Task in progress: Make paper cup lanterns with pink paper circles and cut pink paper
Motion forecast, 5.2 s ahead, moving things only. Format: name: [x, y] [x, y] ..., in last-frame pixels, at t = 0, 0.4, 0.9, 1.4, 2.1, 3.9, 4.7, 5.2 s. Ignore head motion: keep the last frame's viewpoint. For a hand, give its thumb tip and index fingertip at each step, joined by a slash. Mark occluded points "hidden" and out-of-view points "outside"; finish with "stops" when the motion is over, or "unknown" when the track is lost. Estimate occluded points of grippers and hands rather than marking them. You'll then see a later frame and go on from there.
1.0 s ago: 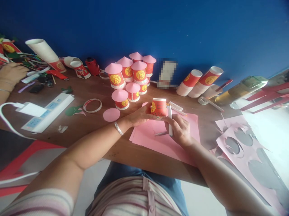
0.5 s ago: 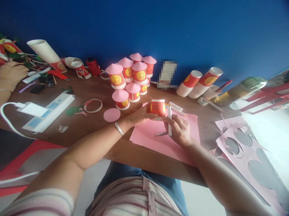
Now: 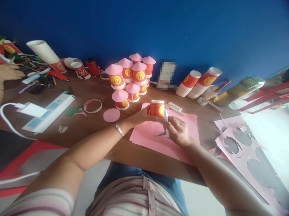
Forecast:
slim white glue pen: [167, 123] [169, 120] [167, 119] [166, 120] [174, 112] [171, 115] [171, 117] [169, 117]
left hand: [162, 119]/[163, 112] [159, 116]/[164, 107] [160, 114]/[162, 105] [158, 116]/[161, 108] [155, 113]/[159, 107] [161, 116]/[165, 106] [162, 120]/[162, 108] [159, 111]/[158, 105]
right hand: [168, 123]/[158, 119] [167, 120]/[161, 117] [166, 119]/[160, 116] [166, 121]/[160, 118] [167, 112]/[168, 110] [164, 118]/[164, 113] [163, 118]/[163, 114] [163, 118]/[162, 115]

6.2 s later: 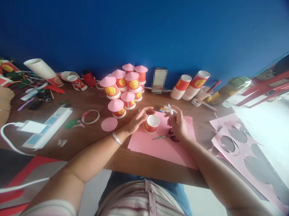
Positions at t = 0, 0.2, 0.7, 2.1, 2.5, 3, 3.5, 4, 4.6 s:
slim white glue pen: [171, 112] [173, 112] [159, 111] [149, 113] [148, 115] [154, 115] [160, 117] stops
left hand: [147, 115]/[152, 110] [145, 108]/[143, 114] [148, 110]/[144, 115] [147, 110]/[148, 110] [150, 111]/[151, 112] [147, 110]/[147, 114] [147, 111]/[148, 112] stops
right hand: [170, 115]/[168, 109] [171, 113]/[170, 115] [164, 111]/[163, 112] [157, 112]/[156, 112] [156, 113]/[155, 115] [165, 115]/[163, 113] [176, 109]/[174, 111] [170, 112]/[170, 113] [170, 112]/[169, 114]

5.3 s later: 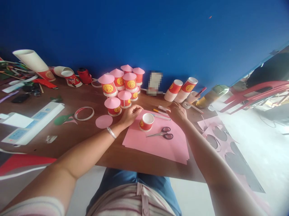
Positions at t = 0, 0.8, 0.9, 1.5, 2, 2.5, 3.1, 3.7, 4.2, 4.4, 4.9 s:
white glue tube with printed label: [164, 109] [151, 110] [151, 110] [154, 109] [154, 108] [149, 110] [149, 108] [149, 109] [162, 105] [164, 106] [163, 114]
left hand: [142, 110]/[142, 111] [146, 112]/[146, 109] [145, 111]/[145, 109] [142, 116]/[147, 115] [143, 113]/[145, 109] [148, 112]/[147, 109] [147, 111]/[147, 108] [146, 112]/[147, 108] [143, 114]/[146, 107] [149, 128]/[150, 112] [151, 129]/[150, 116]
right hand: [167, 110]/[166, 110] [153, 111]/[152, 110] [153, 110]/[152, 110] [156, 108]/[157, 109] [157, 108]/[157, 108] [153, 108]/[153, 113] [153, 107]/[154, 113] [152, 109]/[152, 114] [165, 102]/[166, 105] [168, 103]/[167, 105] [161, 114]/[162, 115]

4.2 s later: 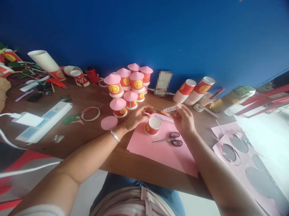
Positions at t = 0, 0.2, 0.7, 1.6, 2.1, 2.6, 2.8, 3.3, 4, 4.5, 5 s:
white glue tube with printed label: [172, 109] [174, 110] [173, 119] [175, 125] [174, 127] [175, 124] [175, 121] [172, 117] [173, 115] [167, 112] [169, 115]
left hand: [150, 118]/[153, 109] [156, 133]/[158, 115] [158, 133]/[158, 119] [160, 135]/[157, 121] stops
right hand: [176, 105]/[176, 108] [180, 106]/[178, 109] [171, 119]/[171, 119] [168, 124]/[172, 123] [167, 126]/[171, 126] [168, 124]/[172, 123] [168, 120]/[172, 121] [165, 116]/[170, 118] [165, 114]/[170, 116] [161, 114]/[165, 114] [162, 115]/[168, 116]

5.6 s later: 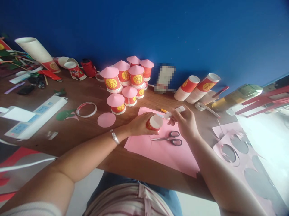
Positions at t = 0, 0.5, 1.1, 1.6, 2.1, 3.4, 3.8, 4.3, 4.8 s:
white glue tube with printed label: [175, 112] [171, 124] [169, 130] [163, 132] [160, 132] [174, 115] [167, 114] [164, 112] [163, 111]
left hand: [159, 134]/[158, 119] [159, 130]/[155, 117] [161, 131]/[155, 118] [160, 130]/[154, 118] [157, 129]/[154, 119] [158, 138]/[163, 120] [161, 137]/[165, 124] stops
right hand: [169, 108]/[173, 114] [165, 123]/[167, 122] [164, 129]/[164, 129] [159, 132]/[159, 130] [155, 129]/[157, 129] [164, 114]/[170, 116] [157, 114]/[164, 116] [155, 113]/[161, 114] [155, 111]/[161, 114]

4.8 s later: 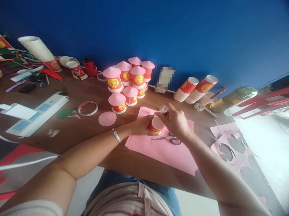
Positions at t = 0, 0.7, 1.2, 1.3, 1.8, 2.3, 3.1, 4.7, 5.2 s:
white glue tube with printed label: [163, 110] [167, 110] [170, 111] [170, 112] [173, 114] [175, 121] [178, 121] [166, 132] [172, 115]
left hand: [160, 135]/[164, 123] [161, 135]/[162, 124] [161, 135]/[164, 123] [161, 136]/[163, 123] [162, 135]/[163, 126] [162, 136]/[162, 127] [162, 136]/[161, 130] [159, 129]/[157, 117] [160, 137]/[165, 125]
right hand: [155, 110]/[161, 113] [158, 109]/[165, 113] [161, 110]/[167, 115] [161, 111]/[168, 114] [165, 114]/[170, 116] [167, 120]/[171, 122] [169, 119]/[173, 122] [160, 132]/[162, 130] [163, 116]/[167, 116]

